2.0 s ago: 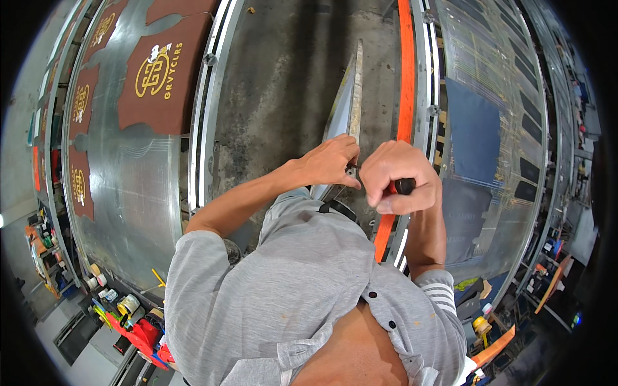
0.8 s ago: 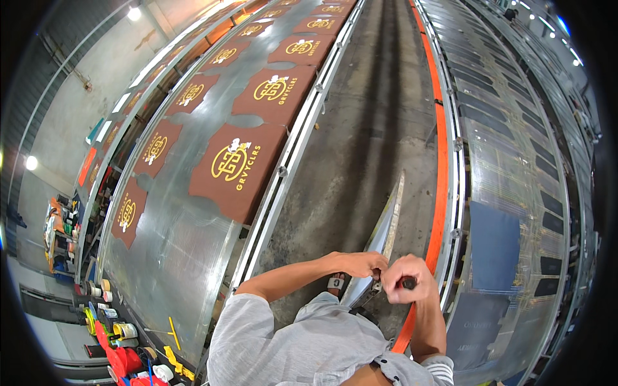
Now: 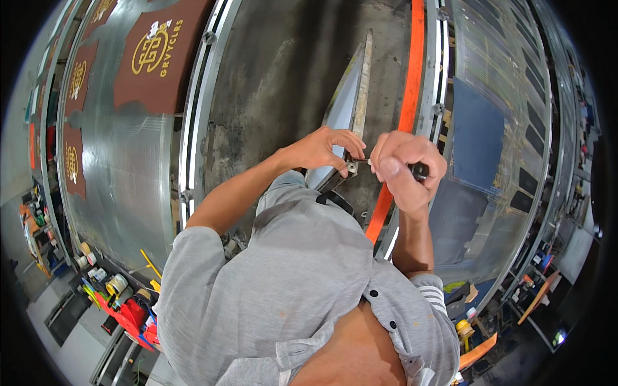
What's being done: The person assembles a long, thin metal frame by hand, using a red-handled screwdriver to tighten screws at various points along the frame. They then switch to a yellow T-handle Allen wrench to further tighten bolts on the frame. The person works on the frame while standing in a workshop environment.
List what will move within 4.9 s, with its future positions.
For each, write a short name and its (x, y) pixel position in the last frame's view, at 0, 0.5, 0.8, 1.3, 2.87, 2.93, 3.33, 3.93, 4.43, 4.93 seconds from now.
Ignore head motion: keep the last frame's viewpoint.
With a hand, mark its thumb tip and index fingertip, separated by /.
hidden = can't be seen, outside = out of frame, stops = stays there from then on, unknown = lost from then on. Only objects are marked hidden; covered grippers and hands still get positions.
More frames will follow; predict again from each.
metal screen-printing frame with pale blue mesh: (350, 111) (345, 105) (345, 104) (342, 108) (349, 97) (351, 96) (355, 95) (354, 98) (358, 100) (362, 101)
red-handled screwdriver: (401, 169) (389, 167) (395, 172) (386, 174) (393, 154) (392, 155) (380, 154) (396, 147) (390, 130) (397, 129)
left hand: (344, 176)/(358, 160) (346, 174)/(356, 159) (346, 174)/(357, 158) (345, 175)/(353, 159) (343, 159)/(357, 153) (345, 158)/(357, 154) (348, 155)/(349, 154) (354, 156)/(357, 148) (360, 153)/(349, 146) (358, 160)/(353, 149)
right hand: (384, 163)/(395, 167) (395, 152)/(400, 144) (390, 199)/(390, 182) (410, 207)/(400, 201) (399, 127)/(406, 112) (396, 125)/(400, 118) (364, 152)/(364, 155) (386, 164)/(382, 155) (382, 113)/(390, 98) (397, 107)/(400, 100)

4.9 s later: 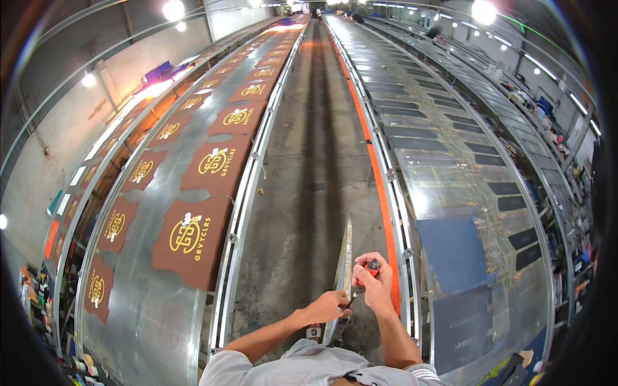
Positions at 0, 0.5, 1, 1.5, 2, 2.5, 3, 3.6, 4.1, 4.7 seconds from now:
red-handled screwdriver: (361, 280) (399, 278) (400, 285) (401, 287) stops
right hand: (357, 267)/(358, 262) (405, 263)/(404, 260) (412, 268)/(410, 267) (413, 269)/(412, 268) (415, 269)/(415, 268) (412, 270)/(410, 271) (415, 268)/(414, 268) stops

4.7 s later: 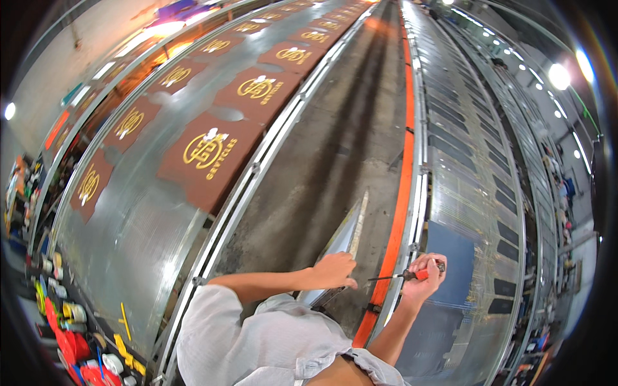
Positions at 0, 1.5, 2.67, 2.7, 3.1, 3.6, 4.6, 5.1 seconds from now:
metal screen-printing frame with pale blue mesh: (346, 241) (325, 263) (342, 247) (343, 245) (345, 232) (347, 232) (346, 233) (339, 234)
red-handled screwdriver: (414, 275) (423, 266) (359, 276) (360, 273) (370, 258) (369, 256) (363, 245) (365, 249)
left hand: (354, 284)/(345, 272) (212, 257)/(211, 255) (335, 295)/(327, 285) (338, 290)/(329, 281) (346, 269)/(337, 260) (345, 270)/(339, 260) (340, 270)/(333, 261) (347, 241)/(339, 233)
right hand: (432, 260)/(429, 261) (442, 247)/(438, 250) (342, 273)/(353, 260) (346, 267)/(356, 255) (360, 244)/(367, 235) (359, 244)/(365, 236) (356, 241)/(361, 233) (357, 235)/(362, 228)

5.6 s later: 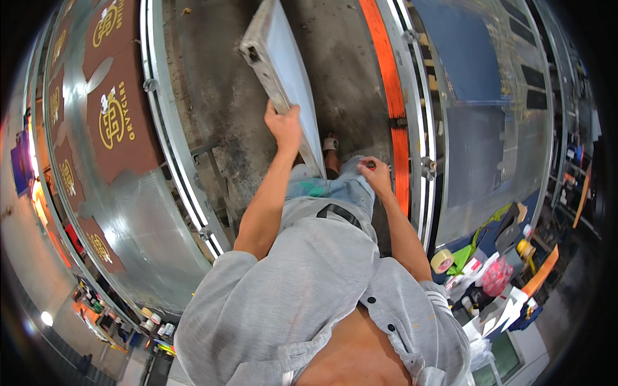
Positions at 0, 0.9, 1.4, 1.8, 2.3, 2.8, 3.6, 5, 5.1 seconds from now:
metal screen-printing frame with pale blue mesh: (288, 82) (279, 42) (306, 74) (346, 142) (345, 230) (348, 263) (319, 272) (306, 285) (304, 283)
red-handled screwdriver: (372, 166) (362, 163) (359, 202) (359, 246) (334, 308) (321, 280) (277, 340) (264, 329) (266, 326)
left hand: (295, 106)/(288, 96) (269, 28)/(258, 18) (277, 9)/(270, 14) (318, 76)/(309, 76) (312, 144)/(299, 146) (301, 214)/(323, 207) (285, 238)/(310, 258) (261, 262)/(280, 273) (259, 262)/(278, 274)
right hand: (359, 165)/(361, 161) (349, 168)/(354, 156) (351, 194)/(357, 180) (360, 240)/(367, 234) (350, 290)/(358, 291) (336, 261)/(343, 263) (275, 360)/(279, 353) (263, 349)/(264, 341) (265, 347)/(266, 339)

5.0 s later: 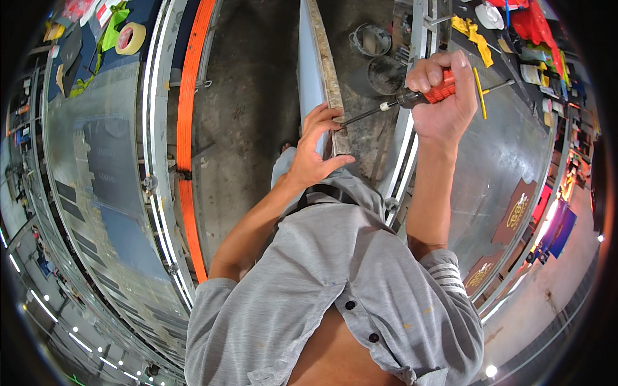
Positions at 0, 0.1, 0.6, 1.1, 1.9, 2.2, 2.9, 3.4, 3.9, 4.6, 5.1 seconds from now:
metal screen-printing frame with pale blue mesh: (319, 77) (321, 81) (321, 82) (320, 82) (318, 80) (318, 79) (313, 73) (312, 73) (309, 77) (307, 71) (308, 67)
red-handled screwdriver: (420, 96) (413, 98) (420, 96) (411, 81) (411, 87) (405, 85) (382, 75) (390, 98) (391, 111) (386, 102) (379, 85)
left hand: (352, 161)/(341, 127) (355, 161)/(344, 128) (354, 161)/(343, 130) (354, 159)/(343, 129) (352, 159)/(348, 125) (353, 159)/(348, 126) (349, 158)/(341, 127) (359, 144)/(351, 124) (358, 146)/(349, 129) (360, 146)/(350, 128) (369, 134)/(356, 125)
right hand: (461, 59)/(445, 69) (454, 57)/(439, 69) (456, 56)/(445, 68) (401, 41)/(402, 43) (453, 38)/(435, 55) (439, 31)/(424, 41) (374, 45)/(385, 39) (390, 57)/(408, 60) (397, 71)/(419, 71) (378, 84)/(397, 71) (376, 38)/(398, 43)

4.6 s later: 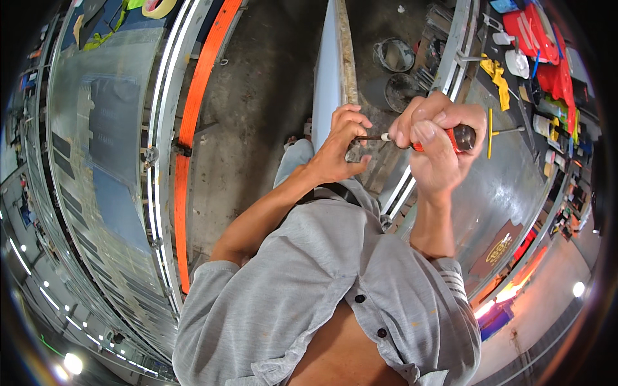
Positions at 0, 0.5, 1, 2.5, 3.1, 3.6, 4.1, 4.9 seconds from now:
red-handled screwdriver: (417, 139) (412, 120) (415, 121) (422, 118) (417, 103) (421, 97) (434, 106) (418, 83)
left hand: (370, 161)/(364, 143) (381, 152)/(371, 141) (388, 156)/(370, 149) (397, 139)/(400, 147) (401, 133)/(402, 139) (403, 132)/(403, 137) (398, 131)/(401, 134) (383, 116)/(382, 121)
right hand: (414, 120)/(435, 114) (422, 74)/(439, 84) (424, 82)/(445, 83) (435, 88)/(455, 86) (445, 74)/(444, 58) (478, 91)/(464, 93) (502, 77)/(486, 84) (450, 32)/(433, 46)

